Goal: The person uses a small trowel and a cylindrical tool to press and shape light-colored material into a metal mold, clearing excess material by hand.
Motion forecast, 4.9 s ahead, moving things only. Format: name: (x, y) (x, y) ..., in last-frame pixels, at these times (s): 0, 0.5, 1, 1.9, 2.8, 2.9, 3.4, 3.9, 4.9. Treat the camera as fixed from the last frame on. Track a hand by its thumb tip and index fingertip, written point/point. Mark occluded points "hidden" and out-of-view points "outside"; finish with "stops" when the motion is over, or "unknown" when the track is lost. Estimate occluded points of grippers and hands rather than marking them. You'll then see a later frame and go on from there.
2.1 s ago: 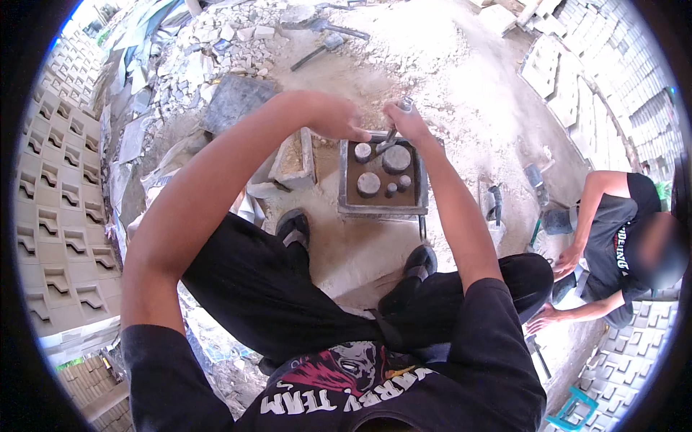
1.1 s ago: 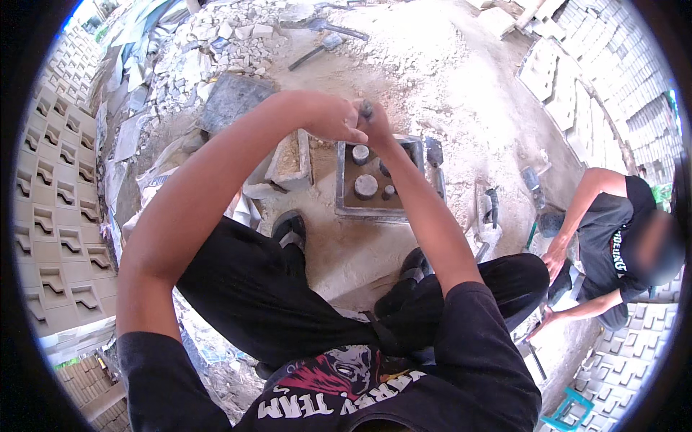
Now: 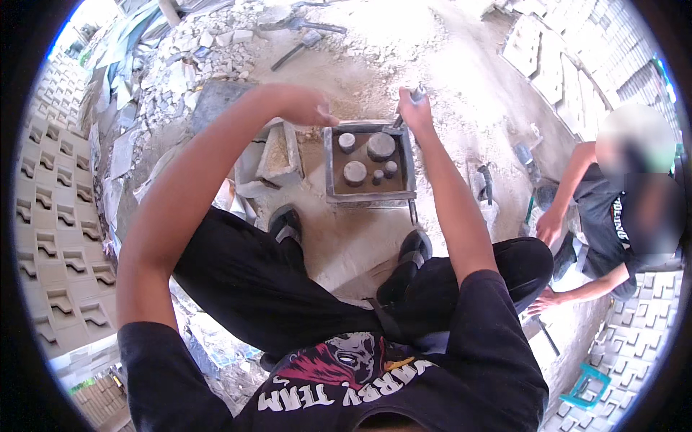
metal tamper with block head: (403, 114) (405, 120) (411, 139) (409, 134) (412, 152) (410, 155) (399, 143) (386, 144) (374, 136)
left hand: (335, 126)/(318, 119) (344, 125)/(328, 117) (355, 129)/(338, 119) (357, 137)/(339, 126) (361, 135)/(342, 124) (366, 137)/(348, 125) (346, 137)/(333, 126) (347, 124)/(332, 116) (339, 114)/(320, 106)
right hand: (401, 83)/(401, 98) (406, 82)/(402, 103) (436, 99)/(421, 117) (428, 94)/(420, 116) (423, 110)/(414, 133) (423, 112)/(416, 135) (395, 115)/(399, 123) (379, 114)/(380, 110) (378, 82)/(376, 111)

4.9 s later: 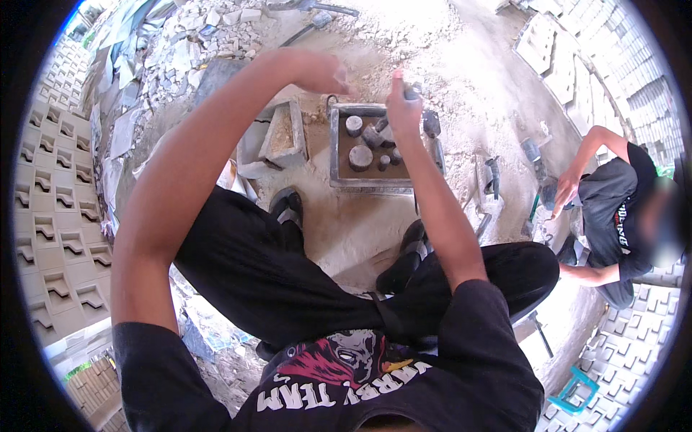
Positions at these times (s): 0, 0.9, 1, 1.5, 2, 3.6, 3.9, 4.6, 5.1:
metal tamper with block head: (384, 121) (368, 102) (371, 111) (379, 127) (383, 140) (434, 176) stops
small trowel: (434, 134) (434, 134) (434, 134) (434, 134) (434, 134) (434, 134) (430, 137) (441, 130) (413, 125)
left hand: (350, 95)/(330, 87) (339, 96)/(322, 88) (340, 96)/(324, 88) (351, 99)/(335, 88) (345, 96)/(328, 88) (407, 141)/(403, 120) (390, 142)/(387, 120) (364, 140)/(356, 116) (367, 142)/(358, 118)
right hand: (392, 66)/(388, 95) (374, 49)/(373, 75) (379, 60)/(375, 83) (372, 81)/(379, 101) (380, 84)/(379, 109) (422, 146)/(434, 148) (429, 160)/(434, 155) (441, 145)/(450, 148) (410, 132)/(417, 130)

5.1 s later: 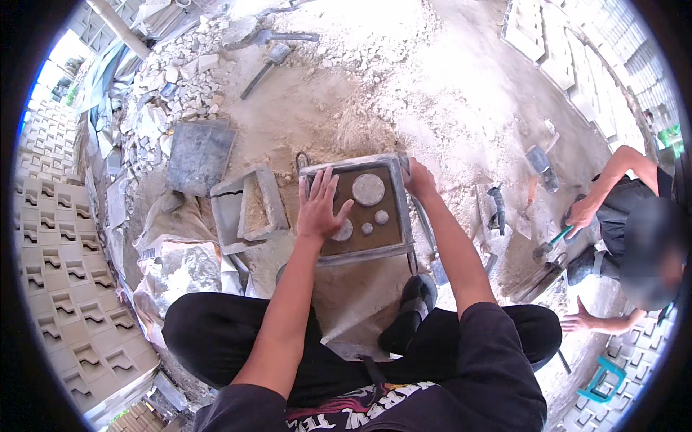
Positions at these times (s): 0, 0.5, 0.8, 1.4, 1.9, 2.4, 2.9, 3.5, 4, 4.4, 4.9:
small trowel: (403, 160) (414, 154) (413, 151) (407, 194) (422, 230) (437, 170) (401, 146) (409, 153) (381, 139) (402, 145) (403, 142)
left hand: (350, 201)/(335, 174) (352, 199)/(336, 173) (347, 196)/(335, 173) (373, 155)/(365, 139) (394, 207)/(394, 198) (390, 189)/(379, 166) (389, 191)/(380, 167) (333, 157)/(335, 147) (314, 166)/(314, 158) (321, 168)/(318, 158) (322, 168)/(318, 157)
right hand: (401, 168)/(409, 163) (416, 168)/(426, 164) (414, 170)/(423, 167) (411, 209)/(422, 208) (419, 255)/(436, 245) (435, 177)/(446, 183) (401, 157)/(412, 160) (421, 164)/(438, 174) (399, 156)/(417, 149) (412, 151)/(424, 158) (407, 153)/(416, 166)

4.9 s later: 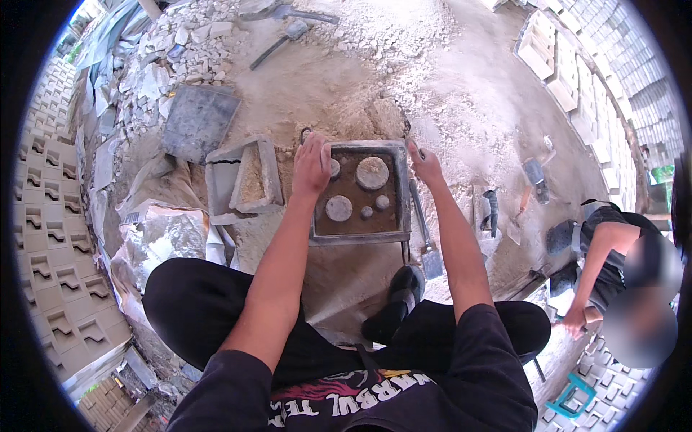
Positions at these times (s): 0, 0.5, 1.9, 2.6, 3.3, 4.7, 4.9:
small trowel: (408, 135) (391, 147) (418, 121) (412, 124) (424, 162) (420, 136) (420, 154)
left hand: (326, 147)/(323, 137) (303, 152)/(315, 140) (358, 170)/(339, 140) (351, 164)/(340, 142) (365, 194)/(357, 166) (356, 191)/(355, 164) (335, 166)/(337, 150)
right hand: (409, 146)/(416, 161) (398, 169)/(400, 190) (417, 128)/(423, 144) (420, 131)/(415, 149) (426, 189)/(438, 192) (425, 143)/(424, 162) (433, 162)/(434, 182)

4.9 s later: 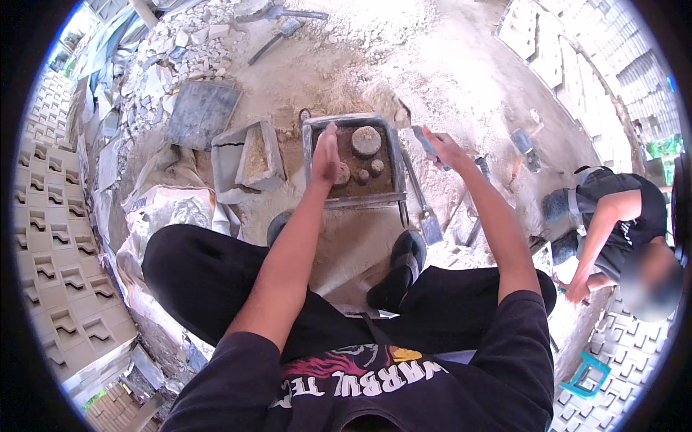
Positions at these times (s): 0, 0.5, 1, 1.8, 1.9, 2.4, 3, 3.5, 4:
small trowel: (412, 124) (392, 158) (380, 130) (430, 148) (431, 148) (427, 144) (431, 164) (391, 188) (369, 172)
left hand: (334, 138)/(336, 125) (339, 143)/(347, 147) (354, 169)/(345, 152) (376, 178)/(365, 152) (376, 179)/(368, 152) (373, 180)/(371, 153) (366, 170)/(370, 156) (343, 142)/(332, 127) (310, 152)/(303, 144)
right hand: (424, 129)/(428, 150) (408, 174)/(428, 184) (389, 151)/(411, 149) (443, 164)/(465, 166) (441, 163)/(464, 166) (438, 158)/(460, 161) (453, 178)/(472, 168) (392, 189)/(399, 178) (352, 142)/(361, 153)

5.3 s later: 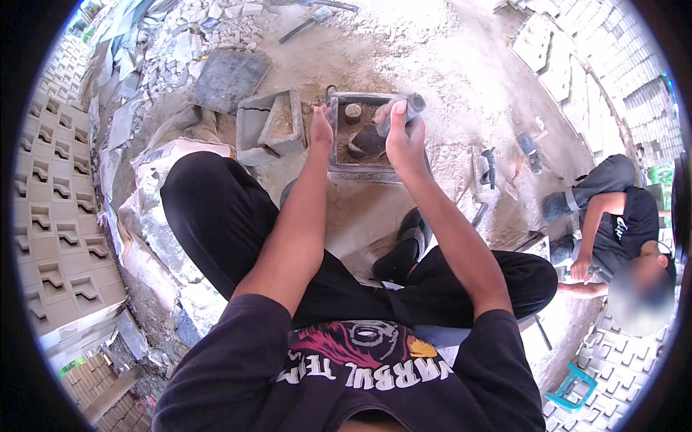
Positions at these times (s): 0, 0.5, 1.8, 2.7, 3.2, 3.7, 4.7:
small trowel: (383, 130) (356, 119) (358, 80) (411, 107) (422, 102) (372, 125) (377, 117)
left hand: (314, 106)/(325, 103) (308, 114)/(324, 108) (325, 120)/(328, 129) (349, 114)/(333, 104) (342, 123)/(332, 111) (336, 124)/(329, 111) (339, 115)/(337, 109)
right hand: (390, 102)/(382, 117) (345, 93)/(350, 104) (349, 53)/(360, 53) (409, 96)/(415, 99) (408, 83)/(413, 86) (369, 116)/(373, 112) (376, 116)/(382, 111)

